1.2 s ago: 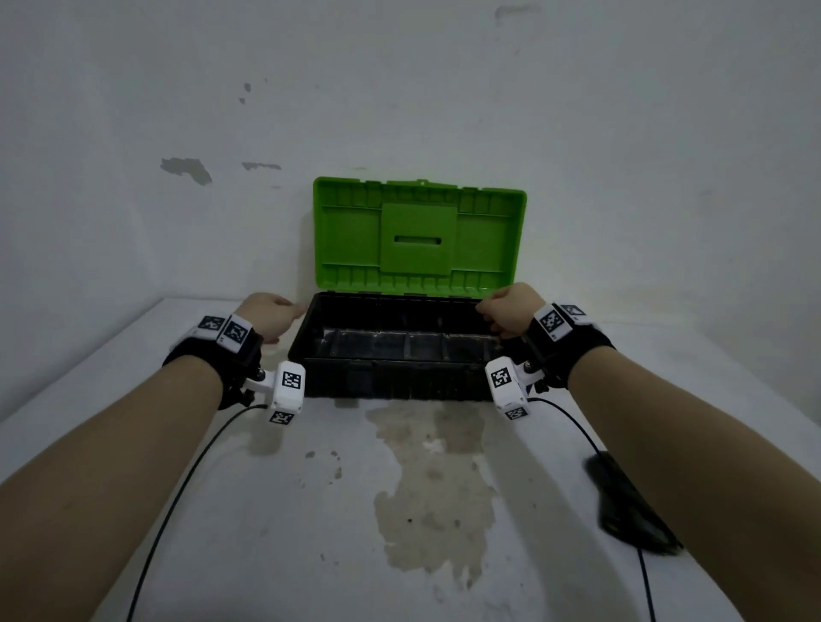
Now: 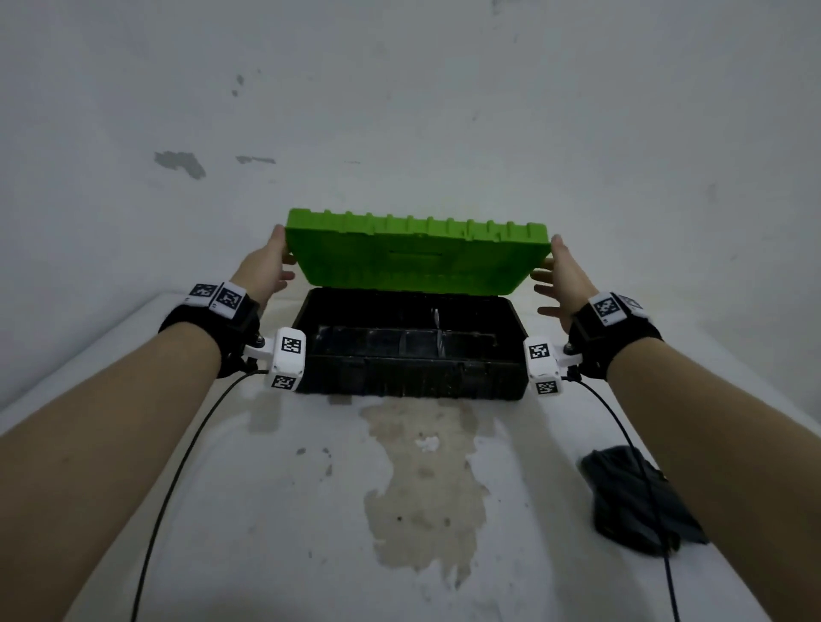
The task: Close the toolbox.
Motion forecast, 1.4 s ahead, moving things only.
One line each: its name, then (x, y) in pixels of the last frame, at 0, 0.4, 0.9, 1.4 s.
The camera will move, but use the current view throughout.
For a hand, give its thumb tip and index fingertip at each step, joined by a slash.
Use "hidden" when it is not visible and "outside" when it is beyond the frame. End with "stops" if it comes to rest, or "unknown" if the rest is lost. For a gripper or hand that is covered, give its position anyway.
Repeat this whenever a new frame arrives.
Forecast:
green and black toolbox: (413, 305) (413, 340) stops
left hand: (278, 224)/(299, 248) (287, 284)/(290, 300) (307, 329)/(299, 335) (301, 332)/(280, 333)
right hand: (557, 235)/(534, 260) (546, 311)/(537, 314) (525, 336)/(532, 347) (539, 325)/(539, 352)

